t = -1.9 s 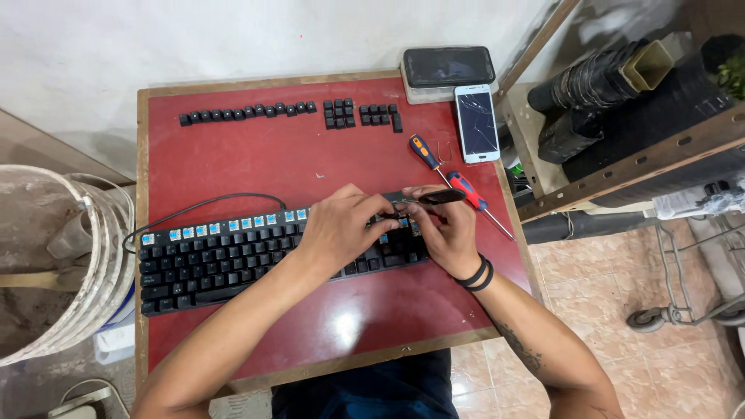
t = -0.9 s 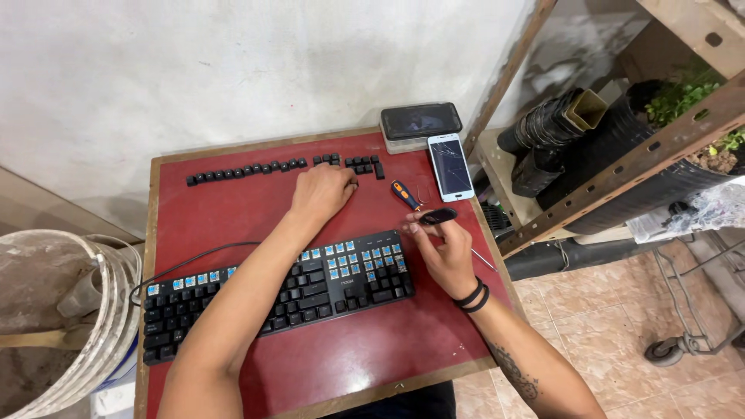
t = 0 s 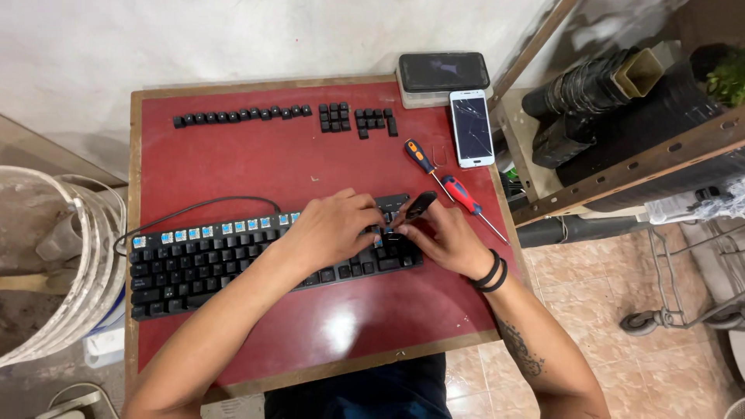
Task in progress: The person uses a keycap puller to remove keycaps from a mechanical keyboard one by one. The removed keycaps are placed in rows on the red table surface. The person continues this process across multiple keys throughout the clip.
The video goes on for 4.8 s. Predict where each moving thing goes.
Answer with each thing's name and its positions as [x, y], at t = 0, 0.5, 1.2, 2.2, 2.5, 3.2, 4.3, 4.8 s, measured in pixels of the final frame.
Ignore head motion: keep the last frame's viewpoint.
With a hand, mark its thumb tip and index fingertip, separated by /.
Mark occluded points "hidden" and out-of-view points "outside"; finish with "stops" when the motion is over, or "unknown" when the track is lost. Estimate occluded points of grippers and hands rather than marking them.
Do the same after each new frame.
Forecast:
black-handled wire keycap puller: [414, 209] [402, 231] [432, 204] [462, 190] [457, 190] [438, 201] [436, 195] [449, 184]
black keycap: hidden hidden [396, 229] [389, 232] hidden hidden [387, 211] [364, 156]
left hand: [374, 238]/[376, 225] [376, 241]/[376, 231] [389, 242]/[387, 220] [385, 245]/[386, 243] [393, 242]/[378, 242] [388, 241]/[380, 218] [384, 217]/[380, 209] [359, 167]/[357, 155]
right hand: [401, 226]/[402, 207] [393, 239]/[388, 235] [406, 219]/[403, 214] [440, 199]/[436, 193] [432, 199]/[428, 196] [415, 206]/[414, 200] [412, 202]/[412, 196] [432, 191]/[432, 185]

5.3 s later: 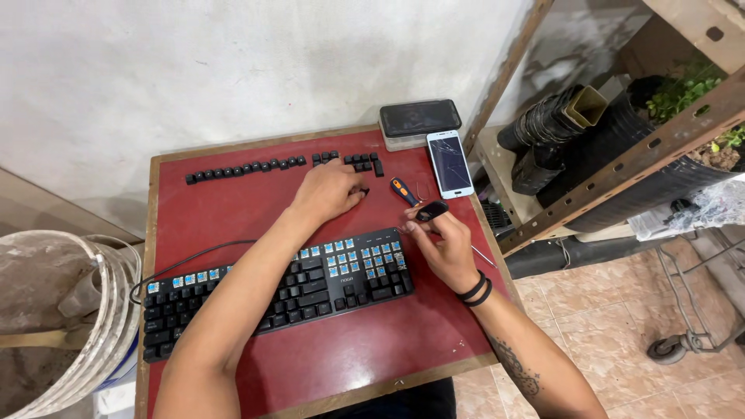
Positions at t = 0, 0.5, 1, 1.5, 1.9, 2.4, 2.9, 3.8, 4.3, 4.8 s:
black-handled wire keycap puller: [427, 213] [429, 212] [428, 204] [400, 243] [402, 257] [412, 238] [410, 237] [416, 233] [432, 213] [431, 209]
black keycap: [391, 268] [391, 268] [391, 268] [390, 264] [389, 260] [388, 256] [387, 248] [388, 243] [361, 227] [363, 192]
left hand: [361, 197]/[359, 191] [363, 183]/[359, 175] [363, 188]/[357, 181] [376, 270]/[376, 258] [377, 273]/[378, 259] [382, 271]/[378, 254] [386, 262]/[382, 242] [393, 251]/[384, 240] [362, 236]/[359, 226] [365, 204]/[362, 190]
right hand: [411, 223]/[412, 217] [412, 223]/[414, 218] [409, 222]/[408, 217] [392, 259]/[390, 250] [394, 266]/[391, 262] [398, 253]/[395, 246] [392, 245]/[393, 238] [398, 237]/[398, 234] [414, 217]/[416, 214] [418, 219]/[420, 213]

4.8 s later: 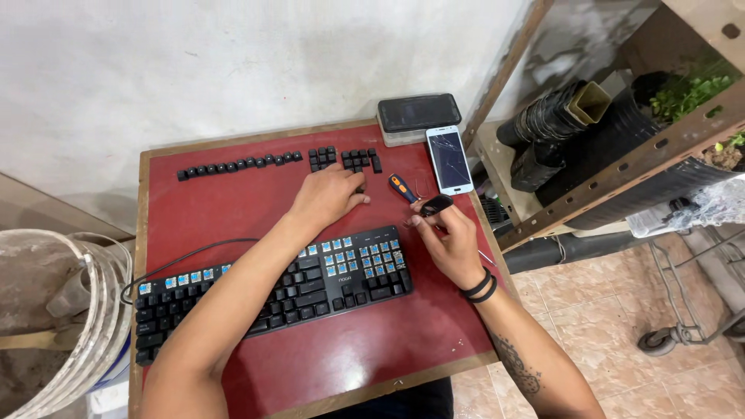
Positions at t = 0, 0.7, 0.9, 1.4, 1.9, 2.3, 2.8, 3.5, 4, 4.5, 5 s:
black-handled wire keycap puller: [431, 207] [431, 209] [431, 208] [429, 206] [433, 206] [434, 205] [437, 204] [380, 263] [378, 256] [400, 231] [423, 219]
black keycap: [361, 189] [364, 179] [365, 176] [367, 169] stops
black keycap: [372, 283] [372, 283] [372, 283] hidden hidden hidden hidden hidden hidden [372, 260] [383, 251]
left hand: [363, 201]/[360, 186] [371, 177]/[367, 171] [369, 174]/[364, 168] [375, 247]/[375, 241] [392, 256]/[388, 259] [398, 256]/[392, 254] [396, 259]/[389, 238] [357, 309]/[359, 279] [346, 306]/[355, 271] [366, 278]/[363, 259] [371, 268]/[367, 258]
right hand: [417, 216]/[419, 211] [416, 216]/[419, 213] [416, 216]/[419, 213] [416, 223]/[419, 215] [417, 225]/[420, 217] [417, 223]/[422, 215] [420, 223]/[424, 215] [372, 277]/[372, 272] [371, 270]/[371, 267] [380, 252]/[378, 246] [405, 235]/[403, 229]

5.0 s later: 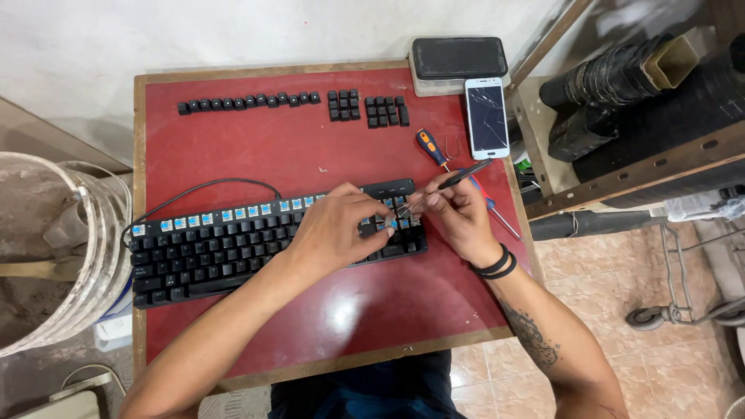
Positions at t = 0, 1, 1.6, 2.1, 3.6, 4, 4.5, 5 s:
black-handled wire keycap puller: [451, 182] [445, 182] [443, 181] [427, 194] [461, 168] [460, 168] [442, 175] [408, 221]
black keycap: [402, 213] [400, 208] [399, 209] [397, 206] [374, 142] [375, 133] stops
left hand: [389, 231]/[385, 219] [382, 235]/[371, 239] [380, 234]/[369, 235] [390, 225]/[383, 209] [368, 150]/[366, 145] [372, 138]/[370, 133] [378, 177]/[376, 170] [380, 237]/[381, 227]
right hand: [428, 198]/[426, 191] [424, 196]/[422, 188] [421, 196]/[418, 189] [402, 205]/[404, 196] [441, 177]/[444, 170] [439, 178]/[443, 170] [430, 191]/[430, 172] [399, 235]/[397, 225]

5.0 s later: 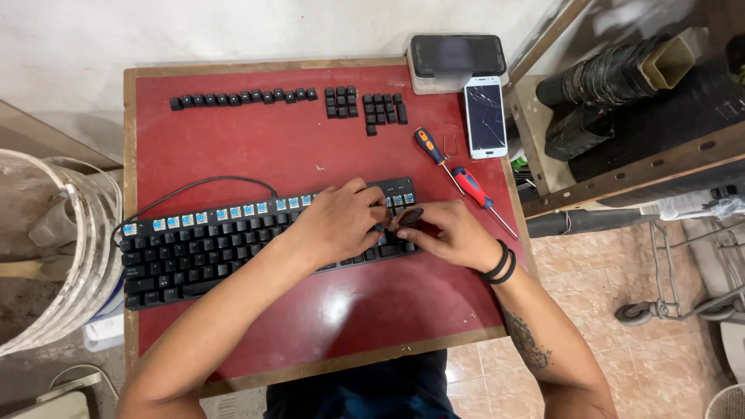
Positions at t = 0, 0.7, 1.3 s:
black-handled wire keycap puller: [406, 219] [418, 219] [450, 181]
black keycap: [394, 236] [394, 236] [401, 208]
left hand: [377, 234]/[378, 224] [377, 239]/[381, 224] [402, 215]/[402, 199]
right hand: [397, 233]/[394, 222] [404, 230]/[398, 225] [431, 195]/[430, 185]

